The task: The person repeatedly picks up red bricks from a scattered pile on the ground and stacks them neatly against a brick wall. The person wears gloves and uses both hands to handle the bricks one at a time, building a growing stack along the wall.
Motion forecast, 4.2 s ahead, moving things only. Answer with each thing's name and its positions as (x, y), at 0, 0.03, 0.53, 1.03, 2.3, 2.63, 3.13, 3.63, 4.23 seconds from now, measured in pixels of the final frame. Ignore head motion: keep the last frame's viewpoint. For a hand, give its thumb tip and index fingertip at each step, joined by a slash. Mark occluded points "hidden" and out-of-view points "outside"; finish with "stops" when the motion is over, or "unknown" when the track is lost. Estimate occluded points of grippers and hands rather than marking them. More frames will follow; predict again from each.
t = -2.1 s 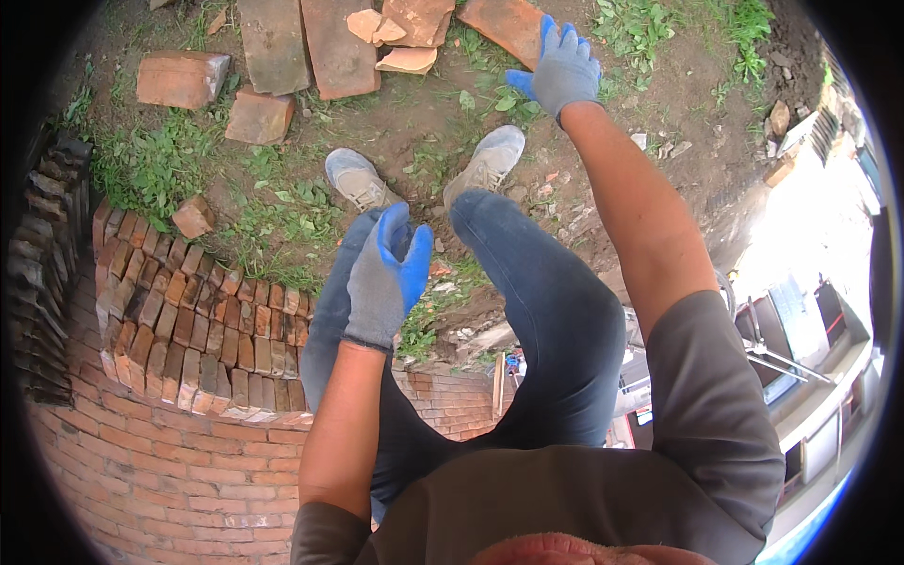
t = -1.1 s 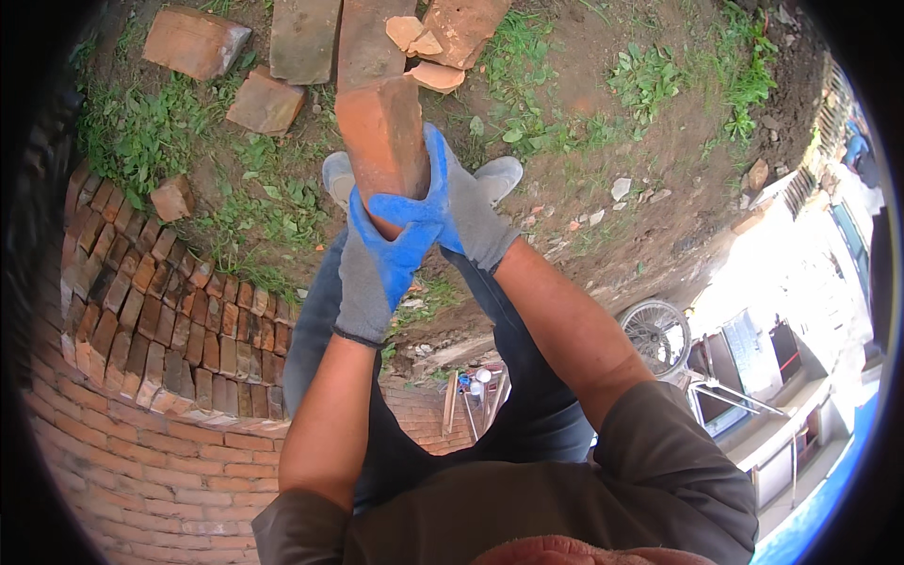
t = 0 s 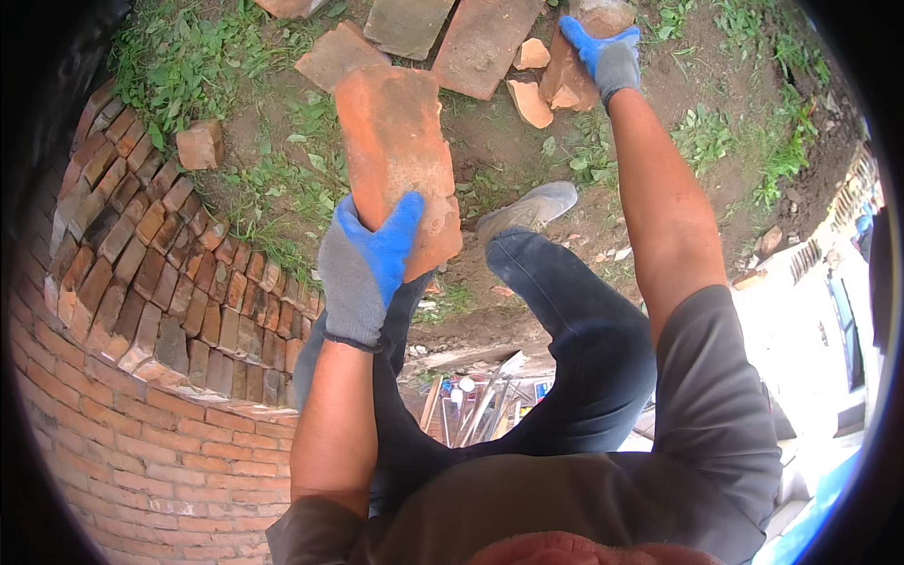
orange-red brick: (398, 162) (400, 164) (442, 180) (349, 378) (495, 482) (443, 477) (387, 492) (315, 458) (300, 403)
brown brick with dark stained end: (582, 56) (584, 61) (599, 186) (729, 499) outside outside outside (234, 550) (251, 511)
left hand: (414, 198)/(382, 197) (415, 199)/(382, 198) (449, 211)/(412, 209) (373, 408)/(334, 376) (506, 479)/(508, 469) (455, 475)/(460, 464) (394, 491)/(408, 479) (322, 457)/(336, 449) (305, 404)/(316, 388)
right hand: (562, 29)/(641, 38) (562, 40)/(638, 42) (618, 181)/(630, 137) (797, 515)/(800, 456) outside outside outside/(241, 561) (207, 556)/(211, 530) (216, 510)/(234, 486)

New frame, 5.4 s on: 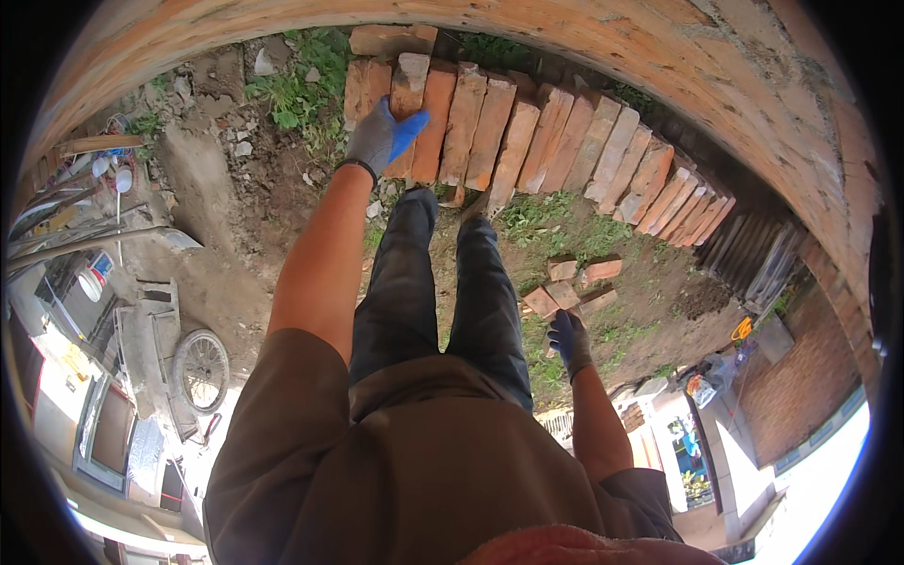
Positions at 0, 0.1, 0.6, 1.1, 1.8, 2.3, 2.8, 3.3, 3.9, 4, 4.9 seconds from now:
brown brick with dark stained end: (405, 110) (401, 107) (391, 110) (389, 121) (389, 121) (389, 121) hidden hidden hidden hidden hidden
left hand: (414, 117)/(388, 111) (416, 119)/(392, 115) (394, 128)/(375, 122) (432, 225)/(419, 212) (353, 201)/(325, 187) (502, 359)/(486, 334) (595, 471)/(594, 447) (598, 496)/(578, 490) (625, 484)/(603, 484) (614, 487)/(592, 485) (588, 511)/(566, 508)
right hand: (560, 313)/(553, 314) (561, 330)/(555, 332) (562, 327)/(555, 327) (589, 341)/(577, 338) (510, 408)/(499, 405) (505, 411)/(495, 403) (512, 445)/(500, 432) (580, 498)/(586, 481) (598, 494)/(595, 477) (589, 493)/(582, 476) (572, 504)/(577, 493)

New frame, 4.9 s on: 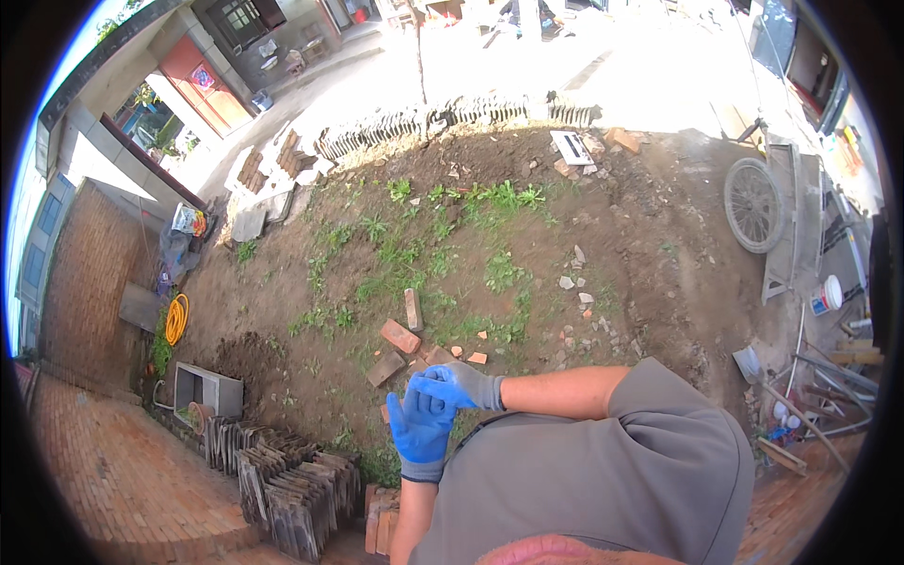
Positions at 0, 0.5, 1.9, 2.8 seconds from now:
left hand: (389, 396)/(419, 371) (407, 388)/(420, 362) (448, 382)/(454, 354) (430, 430)/(429, 404)
right hand: (415, 385)/(413, 392) (434, 360)/(430, 365) (437, 350)/(450, 354) (520, 273)/(530, 284)

